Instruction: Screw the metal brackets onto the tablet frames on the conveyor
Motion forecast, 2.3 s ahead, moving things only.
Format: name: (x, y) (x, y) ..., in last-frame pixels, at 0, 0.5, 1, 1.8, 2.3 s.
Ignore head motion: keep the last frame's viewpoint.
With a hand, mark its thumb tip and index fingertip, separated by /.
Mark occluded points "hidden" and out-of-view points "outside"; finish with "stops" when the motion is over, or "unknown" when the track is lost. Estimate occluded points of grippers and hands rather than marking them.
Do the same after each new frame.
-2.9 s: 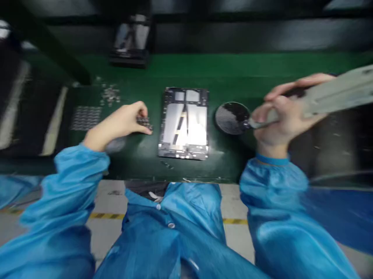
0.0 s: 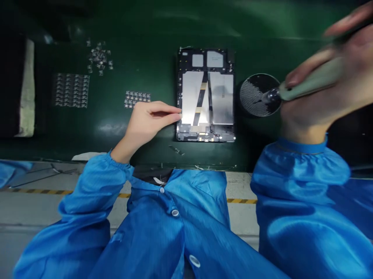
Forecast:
pale green electric screwdriver: hidden hidden (206, 67) (199, 72) (202, 60)
black and silver tablet frame: (206, 95) (206, 95) (198, 94) (195, 93) (194, 94)

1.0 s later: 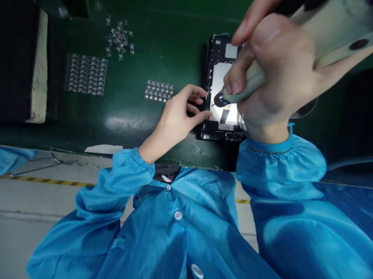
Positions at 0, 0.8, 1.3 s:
pale green electric screwdriver: (306, 43) (281, 51) (294, 34)

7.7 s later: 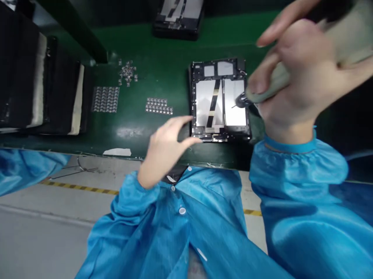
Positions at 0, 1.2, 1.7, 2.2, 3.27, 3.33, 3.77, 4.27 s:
pale green electric screwdriver: (321, 50) hidden hidden (228, 80) (224, 80) (224, 80) (222, 65) outside
black and silver tablet frame: (220, 101) (218, 98) (218, 98) (211, 100) (203, 96) (203, 97) (204, 120) (224, 94)
left hand: (194, 134)/(192, 114) (200, 123)/(200, 117) (202, 120)/(202, 117) (203, 123)/(197, 107) (201, 122)/(198, 111) (201, 122)/(199, 111) (202, 121)/(195, 114) (200, 122)/(195, 114)

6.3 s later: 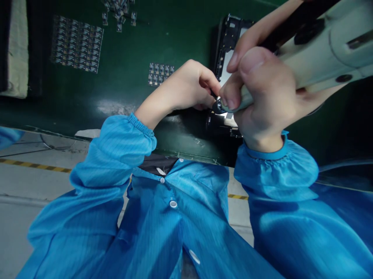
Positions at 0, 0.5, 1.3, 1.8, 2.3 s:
pale green electric screwdriver: (315, 54) outside outside hidden hidden
black and silver tablet frame: (233, 74) outside outside stops
black and silver tablet frame: hidden hidden hidden outside (310, 59)

